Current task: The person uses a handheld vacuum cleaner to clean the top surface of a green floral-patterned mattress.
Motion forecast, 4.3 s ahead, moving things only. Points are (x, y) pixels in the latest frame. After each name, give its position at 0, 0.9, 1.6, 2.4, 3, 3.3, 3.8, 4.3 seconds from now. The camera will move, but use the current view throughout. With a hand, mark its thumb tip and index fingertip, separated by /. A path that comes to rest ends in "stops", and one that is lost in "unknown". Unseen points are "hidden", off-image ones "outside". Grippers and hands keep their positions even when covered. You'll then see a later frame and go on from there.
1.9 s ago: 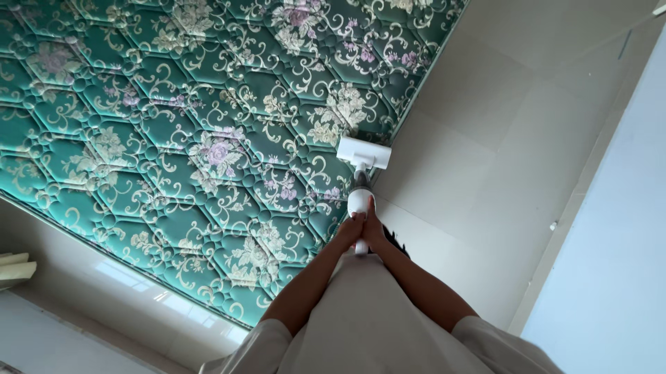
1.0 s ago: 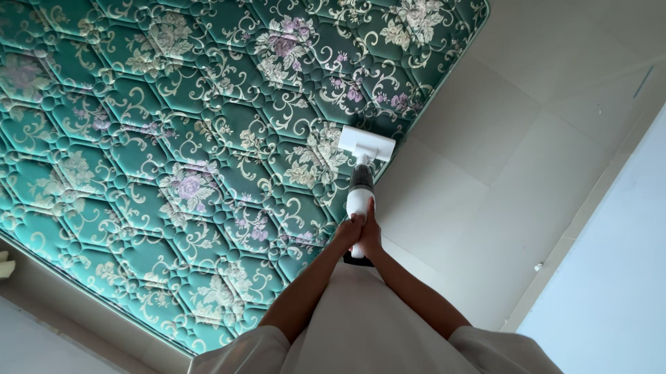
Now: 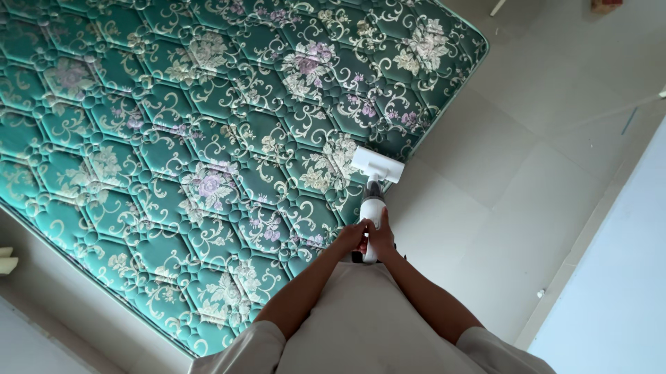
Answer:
white handheld vacuum cleaner: (374, 195) (408, 127) (409, 139) (418, 113) (427, 79) (431, 85) (438, 96) (449, 77)
left hand: (365, 220)/(370, 236) (406, 157)/(410, 169) (406, 169)/(408, 183) (421, 138)/(423, 157) (443, 101)/(436, 120) (452, 104)/(438, 122) (461, 121)/(448, 137) (468, 104)/(455, 122)
right hand: (367, 221)/(387, 207) (407, 153)/(421, 139) (404, 164)/(419, 150) (417, 139)/(431, 124) (429, 99)/(440, 82) (429, 102)/(439, 84) (436, 116)/(449, 103) (452, 93)/(464, 76)

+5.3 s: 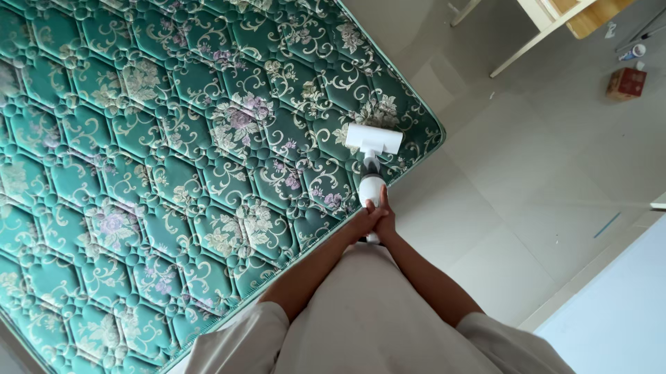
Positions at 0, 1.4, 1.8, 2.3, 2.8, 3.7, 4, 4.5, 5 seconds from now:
white handheld vacuum cleaner: (371, 173) (392, 117) (395, 132) (401, 138) (396, 90) (406, 87) (407, 89) (383, 57) (366, 29)
left hand: (384, 210)/(377, 220) (423, 146)/(411, 159) (429, 160)/(417, 168) (435, 166)/(436, 159) (434, 107)/(423, 123) (447, 96)/(439, 109) (447, 96)/(444, 105) (423, 59)/(418, 76) (409, 25)/(405, 44)
right hand: (368, 200)/(384, 181) (397, 142)/(407, 121) (400, 157)/(410, 133) (407, 156)/(417, 138) (409, 111)/(412, 86) (423, 103)/(419, 77) (424, 104)/(421, 80) (403, 70)/(398, 48) (392, 40)/(382, 19)

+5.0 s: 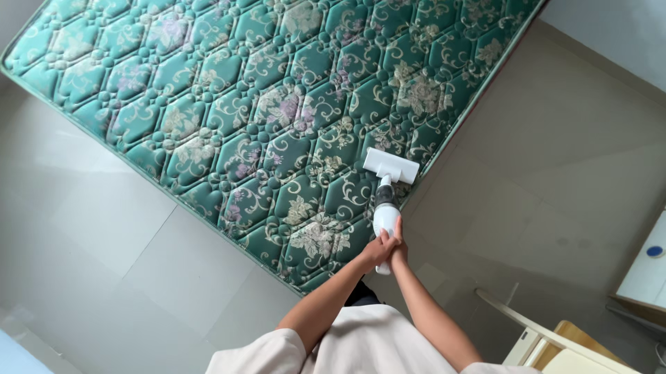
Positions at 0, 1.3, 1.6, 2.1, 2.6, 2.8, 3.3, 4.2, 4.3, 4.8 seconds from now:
white handheld vacuum cleaner: (386, 201) (402, 207) (416, 184) (417, 186) (412, 191) (419, 180) (444, 132) (439, 143) (438, 143) (460, 108)
left hand: (397, 242)/(389, 244) (412, 245)/(404, 251) (430, 219)/(420, 226) (431, 214)/(421, 226) (425, 219)/(414, 233) (433, 211)/(426, 215) (462, 155)/(452, 168) (451, 169)/(442, 186) (450, 169)/(440, 184) (470, 135)/(462, 146)
right hand: (380, 229)/(401, 214) (398, 232)/(416, 220) (412, 207)/(430, 193) (416, 205)/(429, 195) (408, 211)/(425, 200) (413, 196)/(432, 184) (443, 148)/(459, 139) (433, 162)/(451, 151) (434, 162)/(452, 154) (455, 126)/(470, 120)

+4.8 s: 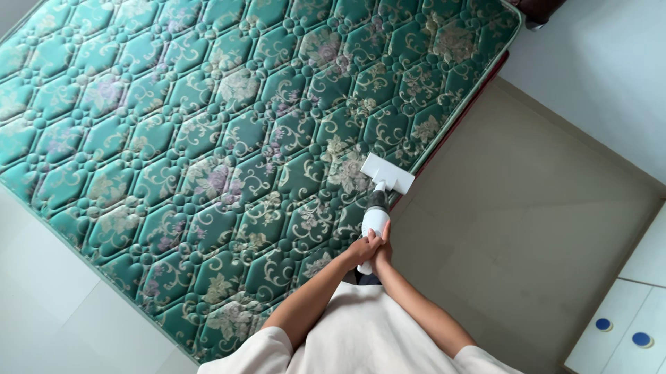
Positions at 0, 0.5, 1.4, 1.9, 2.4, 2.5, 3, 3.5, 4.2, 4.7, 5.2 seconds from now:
white handheld vacuum cleaner: (378, 205) (398, 172) (391, 183) (416, 145) (426, 128) (424, 130) (412, 143) (426, 124) (447, 91) (435, 106) (451, 84)
left hand: (383, 237)/(380, 242) (405, 202)/(404, 208) (395, 212)/(388, 221) (425, 176)/(424, 182) (432, 162)/(435, 161) (427, 165)/(428, 165) (414, 178)/(420, 173) (424, 163)/(430, 151) (465, 118)/(456, 119) (444, 140)/(442, 134) (456, 114)/(456, 113)
right hand: (369, 226)/(389, 217) (392, 191)/(410, 184) (384, 199)/(402, 194) (411, 164)/(428, 158) (422, 141)/(438, 138) (419, 143)/(437, 138) (407, 156)/(423, 155) (426, 133)/(438, 132) (448, 98)/(461, 98) (434, 113)/(448, 113) (451, 92)/(461, 95)

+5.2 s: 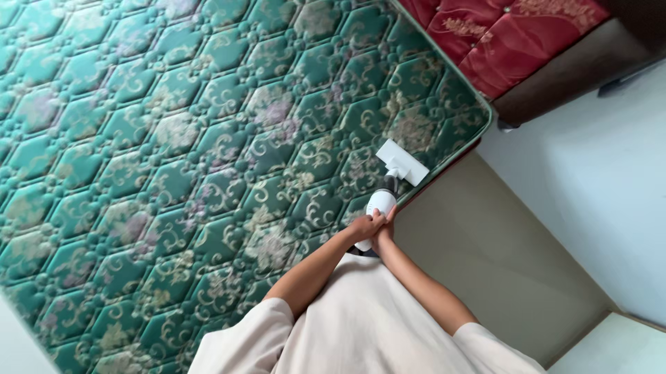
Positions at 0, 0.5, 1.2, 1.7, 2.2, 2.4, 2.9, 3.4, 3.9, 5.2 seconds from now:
white handheld vacuum cleaner: (387, 190) (408, 161) (399, 181) (413, 166) (451, 123) (455, 119) (445, 140) (450, 121) (450, 98) (457, 106)
left hand: (384, 222)/(388, 218) (414, 196)/(413, 196) (398, 209)/(382, 213) (414, 192)/(397, 198) (450, 143)/(438, 161) (458, 149)/(454, 147) (450, 160)/(439, 180) (457, 139)/(460, 161) (475, 110)/(479, 132) (501, 116)/(492, 129)
right hand: (379, 205)/(394, 203) (398, 178)/(418, 175) (389, 194)/(409, 190) (409, 180)/(422, 178) (452, 138)/(461, 139) (457, 133)/(465, 134) (445, 153)/(455, 152) (452, 135)/(459, 124) (465, 113)/(464, 99) (473, 126)/(471, 99)

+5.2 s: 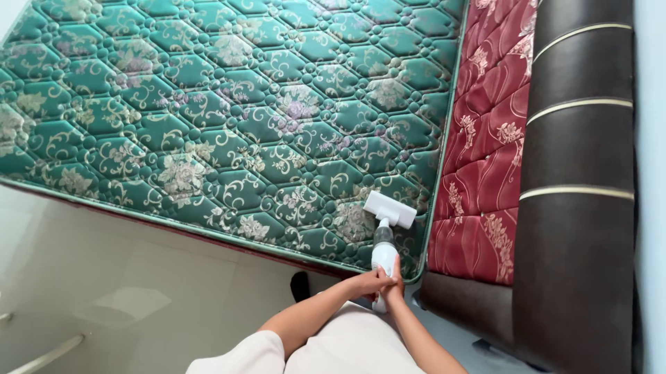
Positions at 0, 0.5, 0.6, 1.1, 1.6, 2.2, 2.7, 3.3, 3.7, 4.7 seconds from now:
white handheld vacuum cleaner: (384, 240) (392, 219) (391, 221) (353, 253) (340, 262) (347, 218) (338, 229) (322, 251) (332, 227) (317, 240)
left hand: (397, 279)/(389, 284) (401, 254)/(397, 262) (400, 256)/(396, 264) (361, 288)/(360, 294) (344, 289)/(346, 305) (351, 245)/(353, 259) (337, 260)/(340, 271) (322, 284)/(325, 292) (334, 261)/(336, 269) (315, 272)/(315, 283)
right hand: (376, 263)/(399, 247) (386, 246)/(405, 229) (384, 246)/(404, 229) (348, 280)/(367, 262) (337, 289)/(355, 273) (348, 241)/(363, 227) (337, 253)/(354, 239) (319, 276)/(340, 261) (330, 253)/(348, 239) (311, 265)/(332, 251)

